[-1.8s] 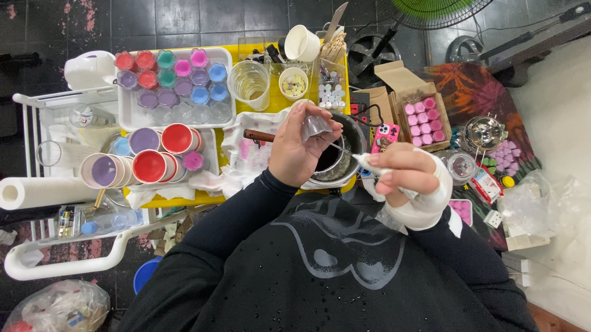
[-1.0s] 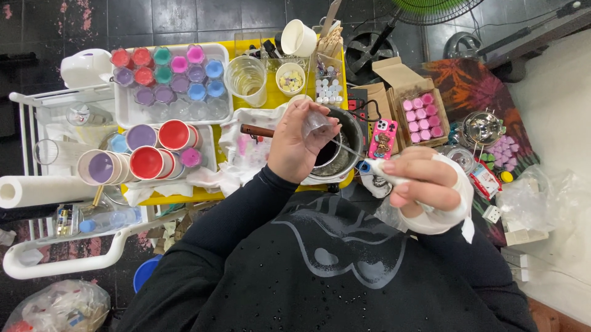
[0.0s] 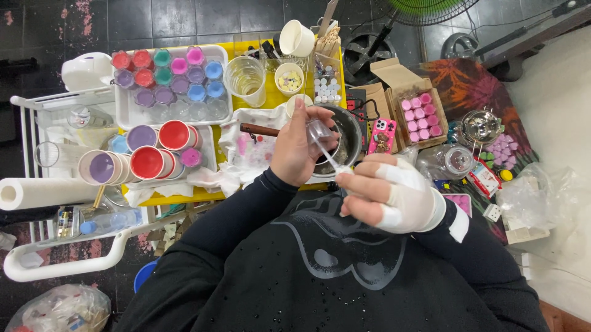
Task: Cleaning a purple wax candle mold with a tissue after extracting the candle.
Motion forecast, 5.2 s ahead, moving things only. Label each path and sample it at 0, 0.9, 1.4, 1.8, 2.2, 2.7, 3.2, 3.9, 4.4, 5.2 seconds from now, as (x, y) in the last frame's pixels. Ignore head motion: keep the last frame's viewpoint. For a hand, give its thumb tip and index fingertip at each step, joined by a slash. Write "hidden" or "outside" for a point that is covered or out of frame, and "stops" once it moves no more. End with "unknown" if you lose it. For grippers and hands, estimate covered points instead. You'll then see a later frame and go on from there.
white-handled metal stirring tool: (340, 170) (350, 178) (353, 165) (355, 168) (355, 167) (356, 169) (360, 179) (360, 162) (357, 162) (367, 181)
left hand: (296, 103)/(326, 115) (298, 104)/(329, 119) (298, 105)/(330, 120) (300, 106)/(330, 121) (300, 105)/(331, 122) (301, 105)/(329, 121) (299, 106)/(329, 120) (287, 106)/(325, 110) (281, 111)/(316, 113) (278, 111)/(312, 115)
right hand: (339, 205)/(351, 199) (353, 216)/(367, 206) (353, 202)/(368, 192) (355, 204)/(369, 195) (354, 201)/(369, 191) (353, 202)/(369, 192) (363, 216)/(380, 204) (360, 193)/(382, 183) (356, 192)/(376, 182) (377, 217)/(394, 205)

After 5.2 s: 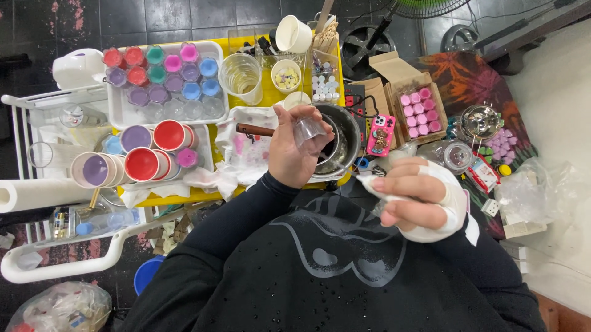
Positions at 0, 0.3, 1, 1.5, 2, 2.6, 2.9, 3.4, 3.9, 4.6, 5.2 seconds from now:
clear plastic candle mold: (308, 130) (308, 129) (306, 126) (306, 130) (300, 137) (267, 144) (243, 149) (177, 148) hidden hidden hidden
white-handled metal stirring tool: (366, 181) (363, 184) (362, 180) (369, 165) (357, 180) (325, 185) (298, 174) (256, 172) (232, 166) (256, 159) (293, 155)
left hand: (275, 109)/(309, 113) (275, 109)/(310, 111) (272, 109)/(306, 111) (271, 114)/(305, 114) (266, 121)/(299, 121) (232, 137)/(257, 129) (246, 171)/(233, 132) (197, 161)/(187, 134) (130, 126)/(113, 105) (158, 131)/(143, 115) (135, 114)/(115, 102)
right hand: (376, 216)/(393, 204) (370, 218)/(389, 206) (376, 210)/(396, 200) (386, 189)/(406, 180) (384, 191)/(399, 182) (379, 160)/(390, 155) (328, 172)/(329, 166) (312, 174)/(315, 166) (316, 170)/(320, 163) (332, 167)/(336, 162) (352, 164)/(361, 153)

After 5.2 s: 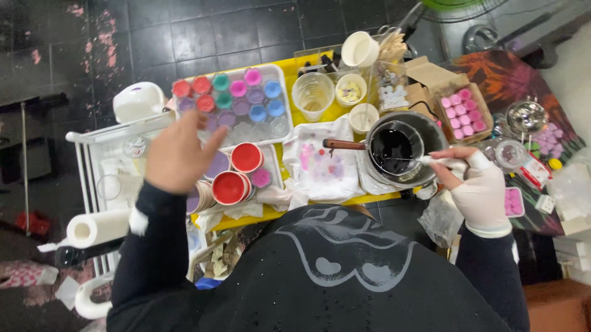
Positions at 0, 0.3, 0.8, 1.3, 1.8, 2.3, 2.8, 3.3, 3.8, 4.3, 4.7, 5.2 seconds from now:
white-handled metal stirring tool: (426, 160) (453, 150) (457, 134) (454, 135) (453, 128) (445, 121) (450, 127) stops
white tissue: (279, 197) (279, 197) (279, 197) (279, 197) (279, 197) (306, 189) (311, 190) (342, 191) (347, 207) (377, 187) (381, 187) (386, 179)
left hand: (223, 132)/(202, 123) (301, 173)/(297, 162) (333, 179)/(331, 172) (347, 187)/(344, 181) (340, 193)/(336, 188) (289, 196)/(284, 181) (296, 199)/(293, 194) (321, 197)/(320, 185) (333, 198)/(331, 178) (241, 90)/(239, 88) (243, 99)/(238, 93) (245, 102)/(238, 102)
right hand: (433, 166)/(442, 154) (465, 150)/(486, 143) (463, 136)/(479, 117) (460, 131)/(467, 111) (466, 123)/(477, 105) (459, 118)/(471, 86) (471, 117)/(489, 83) (365, 204)/(356, 158) (337, 219)/(343, 200) (377, 191)/(376, 176) (383, 192)/(381, 176) (384, 184)/(382, 171)

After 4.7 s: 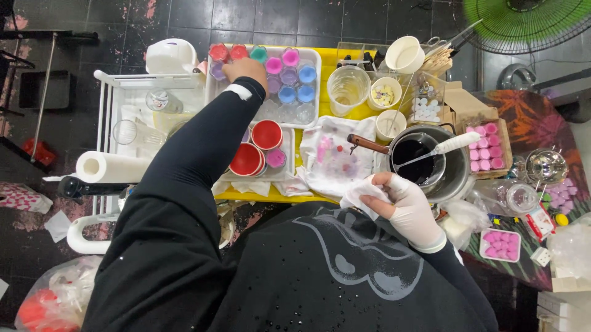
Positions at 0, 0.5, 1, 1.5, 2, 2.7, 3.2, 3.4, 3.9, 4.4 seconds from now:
white tissue: (362, 195) (368, 189) (376, 170) (346, 146) (363, 172) (382, 167) (352, 188) (366, 197) (390, 209) (384, 209)
purple wax candle mold: hidden hidden (288, 92) (346, 169) (376, 198) (341, 167) (334, 172) (341, 178) (352, 183) (354, 183)
left hand: (256, 85)/(252, 79) (258, 89)/(251, 88) (295, 105)/(278, 77) (343, 182)/(334, 159) (358, 209)/(364, 181) (336, 182)/(333, 149) (324, 166)/(347, 163) (325, 165)/(349, 166) (331, 170)/(357, 167) (333, 172)/(355, 165)
right hand: (366, 202)/(369, 187) (369, 195)/(370, 182) (373, 177)/(384, 165) (345, 170)/(348, 144) (367, 208)/(356, 174) (383, 175)/(382, 163) (360, 201)/(352, 196) (376, 214)/(372, 207) (397, 210)/(399, 199) (376, 213)/(373, 209)

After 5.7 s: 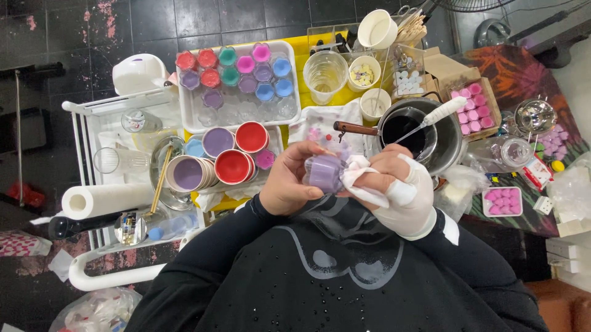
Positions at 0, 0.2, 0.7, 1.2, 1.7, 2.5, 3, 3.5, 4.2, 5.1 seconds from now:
white tissue: (360, 179) (361, 176) (360, 179) (365, 162) (367, 161) (356, 165) (346, 169) (343, 171) (349, 163) (338, 167)
purple wax candle mold: (325, 172) (325, 171) (328, 180) (310, 164) (309, 165) (307, 166) (313, 172) (312, 173) (303, 165) (309, 157)
left hand: (319, 195)/(320, 151) (322, 195)/(320, 150) (320, 202)/(318, 156) (285, 163)/(319, 144) (300, 180)/(304, 142) (295, 176)/(307, 143) (309, 189)/(309, 149) (302, 182)/(314, 149) (280, 164)/(313, 144) (286, 153)/(324, 139)
right hand: (343, 196)/(353, 180) (344, 188)/(354, 178) (344, 185)/(352, 178) (369, 172)/(371, 162) (387, 168)/(380, 154) (377, 174)/(364, 155) (347, 178)/(347, 164) (342, 183)/(345, 172) (358, 165)/(360, 154) (337, 175)/(336, 167)

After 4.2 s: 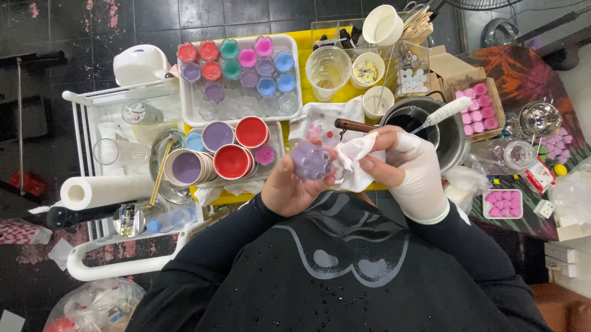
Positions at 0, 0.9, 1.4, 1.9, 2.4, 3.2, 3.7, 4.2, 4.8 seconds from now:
white tissue: (355, 160) (344, 164) (376, 161) (401, 163) (411, 161) (407, 156) (402, 156) stops
purple wax candle mold: (311, 160) (318, 153) (291, 152) (288, 135) (291, 113) (294, 104) stops
left hand: (285, 161)/(318, 141) (291, 149)/(330, 137) (270, 142)/(306, 137) (302, 142)/(281, 117) (295, 120)/(281, 100) (224, 64)/(222, 64) (233, 72)/(226, 66) (232, 67)/(228, 66) (234, 73)/(230, 70)
right hand: (364, 163)/(366, 152) (342, 173)/(343, 164) (389, 163)/(389, 150) (422, 156)/(413, 144) (432, 149)/(418, 140) (428, 147)/(412, 136) (423, 147)/(410, 137) stops

